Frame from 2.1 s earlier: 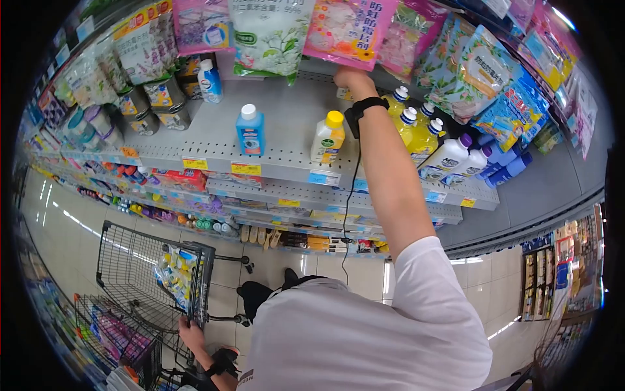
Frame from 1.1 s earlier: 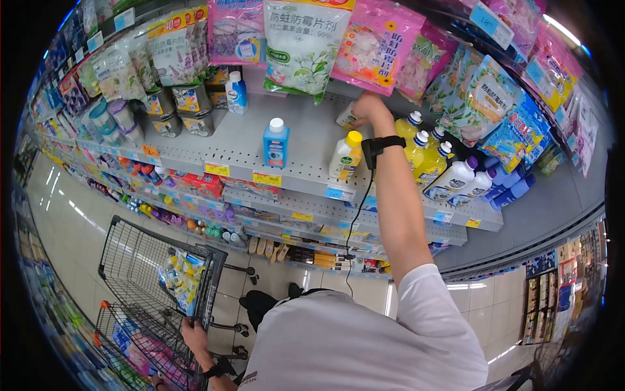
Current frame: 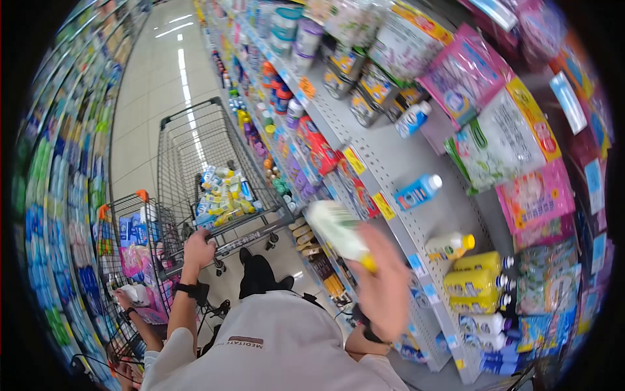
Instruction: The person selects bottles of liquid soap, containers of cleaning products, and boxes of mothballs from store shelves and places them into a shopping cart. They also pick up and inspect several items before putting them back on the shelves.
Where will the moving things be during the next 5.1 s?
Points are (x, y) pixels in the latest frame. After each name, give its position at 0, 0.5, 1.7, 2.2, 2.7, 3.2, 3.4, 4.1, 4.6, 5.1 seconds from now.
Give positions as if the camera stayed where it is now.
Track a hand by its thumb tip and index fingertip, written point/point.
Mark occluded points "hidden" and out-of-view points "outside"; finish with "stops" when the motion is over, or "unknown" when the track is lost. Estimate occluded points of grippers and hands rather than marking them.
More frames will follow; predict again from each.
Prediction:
wire shopping cart: (213, 176) (194, 176) (188, 118) (182, 94) (177, 78) (168, 72) (165, 70) (160, 68) stops
white bottle with yellow cap: (340, 232) (247, 201) hidden hidden hidden hidden hidden hidden hidden hidden
teal-lidded dehumidifier tub: (285, 22) (285, 22) (285, 22) (285, 22) (285, 22) (286, 18) (280, 17) (243, 25) (228, 41) (207, 34)
left hand: (212, 243)/(207, 233) (207, 239)/(205, 238) (195, 169)/(192, 179) (171, 135)/(168, 143) (168, 104)/(169, 108) (176, 89)/(172, 101) (174, 85)/(171, 97) (171, 82)/(169, 92) stops
right hand: (357, 264)/(365, 230) (254, 209)/(251, 193) (230, 144)/(235, 147) (205, 114)/(207, 113) (260, 32)/(275, 17) (274, 24)/(293, 17) (270, 22)/(285, 14) (233, 26)/(241, 22) (229, 35)/(224, 30) (217, 22)/(214, 18)

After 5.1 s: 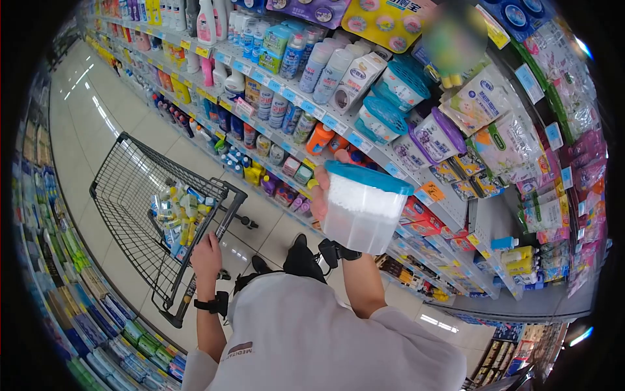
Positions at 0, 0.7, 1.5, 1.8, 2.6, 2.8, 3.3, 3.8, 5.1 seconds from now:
wire shopping cart: (161, 220) (159, 222) (146, 233) (144, 235) (165, 224) (165, 227) (164, 225) (164, 224) (154, 231)
teal-lidded dehumidifier tub: (363, 206) (312, 214) (202, 220) (209, 215) hidden hidden hidden hidden hidden
purple-lidded dehumidifier tub: (437, 136) (437, 136) (437, 136) (437, 136) (437, 136) (437, 136) (441, 137) (443, 141) (200, 212)
left hand: (212, 233)/(212, 243) (213, 235)/(213, 245) (218, 259)/(218, 266) (219, 260)/(219, 267) (218, 255)/(218, 266) (219, 252)/(217, 262) (218, 252)/(218, 259) (217, 251)/(217, 258) (217, 253)/(217, 263)
right hand: (378, 177)/(345, 153) (333, 221)/(319, 171) (200, 221)/(196, 202) (205, 219)/(204, 206) (354, 195)/(356, 181) (413, 180)/(420, 177) (428, 144)/(451, 142) (430, 147)/(453, 145) (202, 216)/(213, 190)

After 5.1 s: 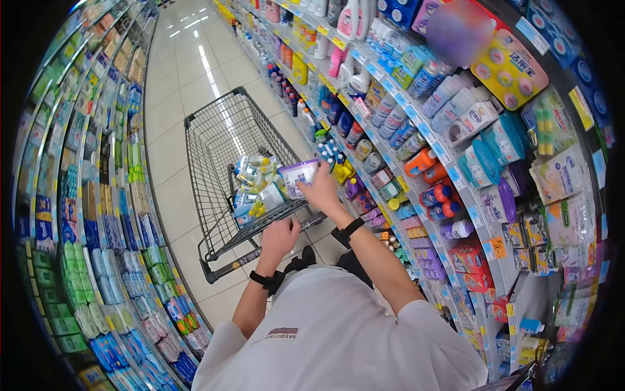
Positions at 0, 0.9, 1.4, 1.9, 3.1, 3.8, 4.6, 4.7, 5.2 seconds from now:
wire shopping cart: (244, 176) (240, 177) (260, 176) (260, 179) (260, 180) (238, 181) (234, 178) (237, 177) (254, 177)
purple-lidded dehumidifier tub: (300, 178) (280, 177) hidden hidden hidden hidden hidden hidden hidden
purple-lidded dehumidifier tub: (498, 202) (498, 202) (498, 202) (500, 202) (448, 224) (305, 180) (281, 182) stops
right hand: (300, 183)/(319, 165) (310, 195)/(311, 190) (467, 223)/(468, 221) (495, 210)/(515, 206) (459, 218)/(436, 200) (299, 182)/(309, 163) (305, 182)/(311, 164) (315, 183)/(319, 166) (435, 216)/(439, 205)

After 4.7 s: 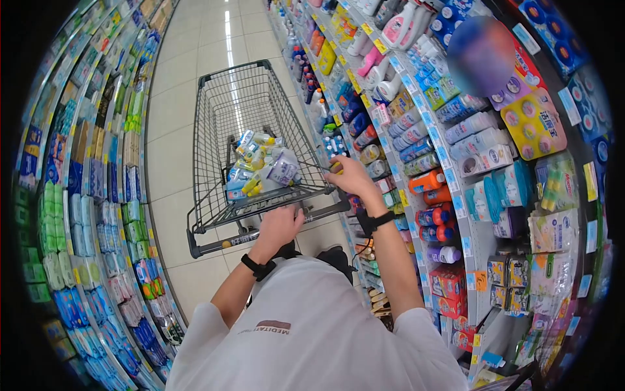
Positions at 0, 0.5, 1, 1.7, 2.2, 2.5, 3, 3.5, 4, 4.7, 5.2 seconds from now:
wire shopping cart: (249, 152) (267, 156) (277, 157) (277, 156) (277, 157) (275, 157) (270, 159) (252, 156) (246, 156) (270, 160) (282, 159)
purple-lidded dehumidifier tub: (510, 223) (510, 223) (510, 223) (507, 218) (509, 221) (501, 233) (469, 259) (339, 169) (291, 182) hidden hidden
right hand: (328, 178)/(335, 162) (433, 238)/(439, 228) (492, 238)/(509, 236) (499, 224)/(518, 217) (497, 221)/(513, 226) (497, 230)/(508, 243) (483, 269)/(487, 259) (347, 180)/(361, 158) (314, 189)/(305, 180) (447, 227)/(450, 221) (499, 226)/(518, 224)

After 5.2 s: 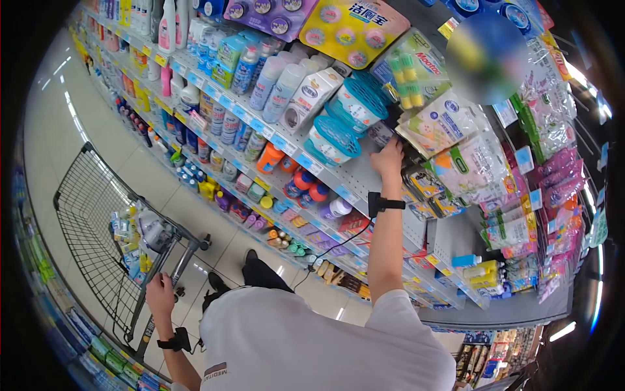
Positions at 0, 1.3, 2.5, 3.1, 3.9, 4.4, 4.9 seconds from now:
wire shopping cart: (122, 244) (125, 230) (117, 238) (103, 255) (110, 252) (118, 250) (120, 242)
purple-lidded dehumidifier tub: (382, 134) (375, 143) (293, 210) (132, 254) hidden hidden hidden
right hand: (371, 152)/(394, 136) (372, 134)/(390, 125) (308, 241)/(319, 180) (154, 244)/(128, 235) (201, 343)/(177, 365) outside/(319, 367) (324, 258)/(320, 239)

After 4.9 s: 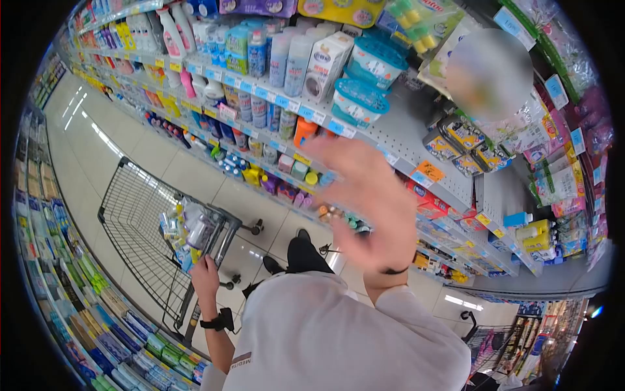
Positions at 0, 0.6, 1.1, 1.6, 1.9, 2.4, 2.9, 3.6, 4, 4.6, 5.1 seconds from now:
wire shopping cart: (164, 235) (165, 224) (167, 226) (147, 244) (141, 252) (139, 257) (147, 246) (164, 229) (166, 226) (164, 226) (156, 235)
teal-lidded dehumidifier tub: (358, 104) (359, 103) (368, 113) (177, 216) (171, 268) (180, 266) hidden hidden hidden hidden hidden
teal-lidded dehumidifier tub: (376, 62) (376, 62) (376, 62) (376, 62) (376, 62) (376, 62) (376, 62) (376, 62) (377, 60) (385, 64) (264, 137)
left hand: (208, 255)/(210, 262) (207, 256)/(207, 264) (206, 258)/(205, 265) (211, 257)/(214, 265) (188, 299)/(188, 304) (181, 313)/(184, 317) (183, 314)/(185, 316) stops
right hand: (340, 208)/(328, 184) (358, 113)/(383, 98) (367, 119)/(379, 104) (185, 228)/(172, 194) (180, 272)/(158, 260) (195, 268)/(180, 262) (225, 227)/(214, 210) (380, 103)/(405, 92) (374, 71)/(397, 65) (376, 71)/(397, 66) (260, 157)/(266, 129)

